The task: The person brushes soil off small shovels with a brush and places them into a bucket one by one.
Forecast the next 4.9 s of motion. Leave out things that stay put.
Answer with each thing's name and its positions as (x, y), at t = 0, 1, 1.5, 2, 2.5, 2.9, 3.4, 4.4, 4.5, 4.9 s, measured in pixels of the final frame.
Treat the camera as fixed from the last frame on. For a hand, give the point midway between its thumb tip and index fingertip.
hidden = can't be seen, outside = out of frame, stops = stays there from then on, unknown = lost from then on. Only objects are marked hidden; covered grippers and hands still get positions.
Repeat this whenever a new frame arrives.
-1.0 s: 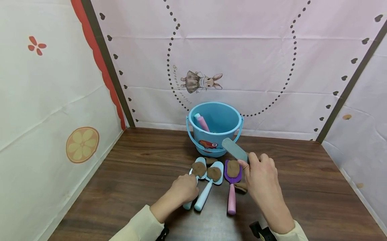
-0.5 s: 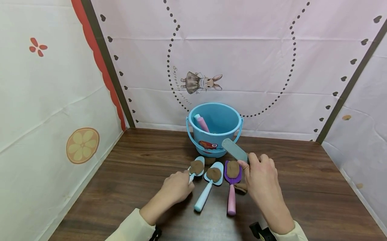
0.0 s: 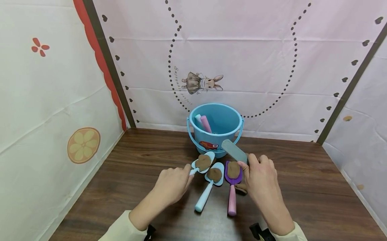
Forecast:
grey-blue cleaning brush: (235, 151) (221, 159) (230, 155) (218, 160) (235, 151) (221, 158) (239, 150) (222, 157) (217, 161) (241, 150)
light blue toy shovel: (198, 169) (213, 159) (214, 159) (210, 160) (214, 162) (211, 160) stops
brown soil clump: (203, 162) (224, 150) (220, 158) (221, 149) (235, 143) (281, 164) stops
left hand: (182, 174) (198, 162) (199, 162) (197, 163) (199, 164) (196, 163) stops
right hand: (235, 163) (222, 170) (231, 163) (220, 170) (238, 162) (225, 167) (238, 162) (225, 167) (221, 169) (238, 162)

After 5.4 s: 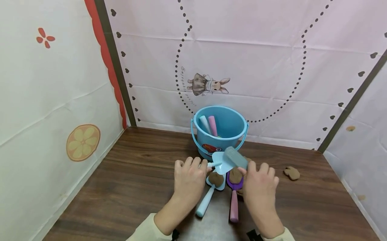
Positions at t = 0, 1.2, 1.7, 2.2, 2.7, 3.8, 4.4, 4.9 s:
grey-blue cleaning brush: (237, 158) (234, 158) (252, 153) (242, 154) (222, 164) (231, 160) (223, 162) (237, 156)
left hand: (201, 165) (203, 165) (202, 166) (203, 167) (205, 171) (208, 174) stops
right hand: (237, 169) (234, 170) (250, 168) (242, 167) (224, 173) (232, 171) (226, 173) (236, 170)

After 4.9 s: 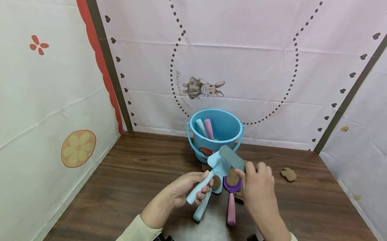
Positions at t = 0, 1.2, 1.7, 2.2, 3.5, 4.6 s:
grey-blue cleaning brush: (233, 158) (234, 157) (244, 154) (244, 155) (242, 157) (241, 157)
light blue toy shovel: (215, 169) (217, 171) (218, 170) (217, 170) (207, 131) (217, 134)
left hand: (202, 177) (203, 178) (203, 177) (203, 177) (191, 136) (204, 126)
right hand: (232, 172) (234, 170) (243, 168) stops

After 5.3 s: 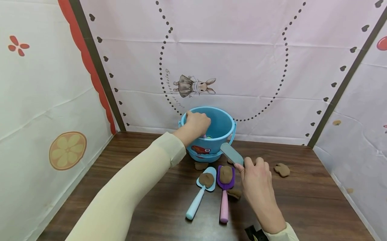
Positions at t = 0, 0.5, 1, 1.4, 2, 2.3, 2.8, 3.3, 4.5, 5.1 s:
light blue toy shovel: (207, 137) (206, 137) (199, 134) (193, 132) stops
light blue toy shovel: (203, 188) (203, 188) (203, 188) (203, 188) (203, 188) (203, 188) (202, 189) (202, 189) (201, 187) (198, 180)
left hand: (198, 131) (199, 130) (199, 125) (184, 144) (179, 161) (182, 163) (192, 183) (193, 195) (190, 194) (186, 185)

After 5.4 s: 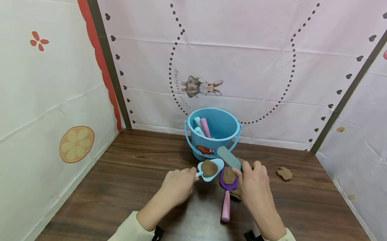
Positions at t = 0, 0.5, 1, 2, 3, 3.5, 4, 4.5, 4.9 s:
grey-blue cleaning brush: (230, 158) (219, 163) (212, 167) (222, 160) (221, 161) (243, 154) (221, 163) (218, 163) (232, 157)
light blue toy shovel: (200, 174) (199, 166) (203, 164) (204, 161) (204, 164) stops
brown soil clump: (209, 168) (206, 161) (218, 159) (216, 163) hidden hidden hidden hidden (183, 150)
left hand: (188, 178) (187, 169) (192, 166) (193, 161) (191, 166) (191, 167) (193, 169) stops
right hand: (230, 169) (220, 174) (214, 177) (224, 172) (224, 171) (238, 168) (222, 174) (222, 172) (232, 169)

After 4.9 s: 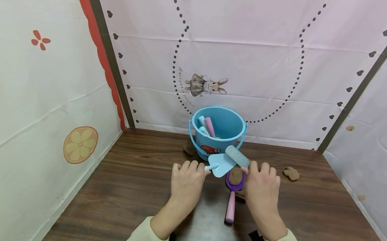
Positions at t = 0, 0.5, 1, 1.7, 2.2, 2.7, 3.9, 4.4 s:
grey-blue cleaning brush: (238, 157) (223, 165) (221, 166) (238, 157) (224, 162) (213, 169) (246, 152) (225, 162)
light blue toy shovel: (210, 167) (209, 167) (208, 168) (202, 161) (206, 160) (209, 170) (215, 172) (215, 171)
left hand: (198, 171) (198, 171) (197, 170) (191, 166) (196, 167) (199, 174) (203, 177) (203, 176)
right hand: (238, 170) (225, 174) (225, 175) (237, 171) (226, 175) (217, 179) (243, 168) (226, 175)

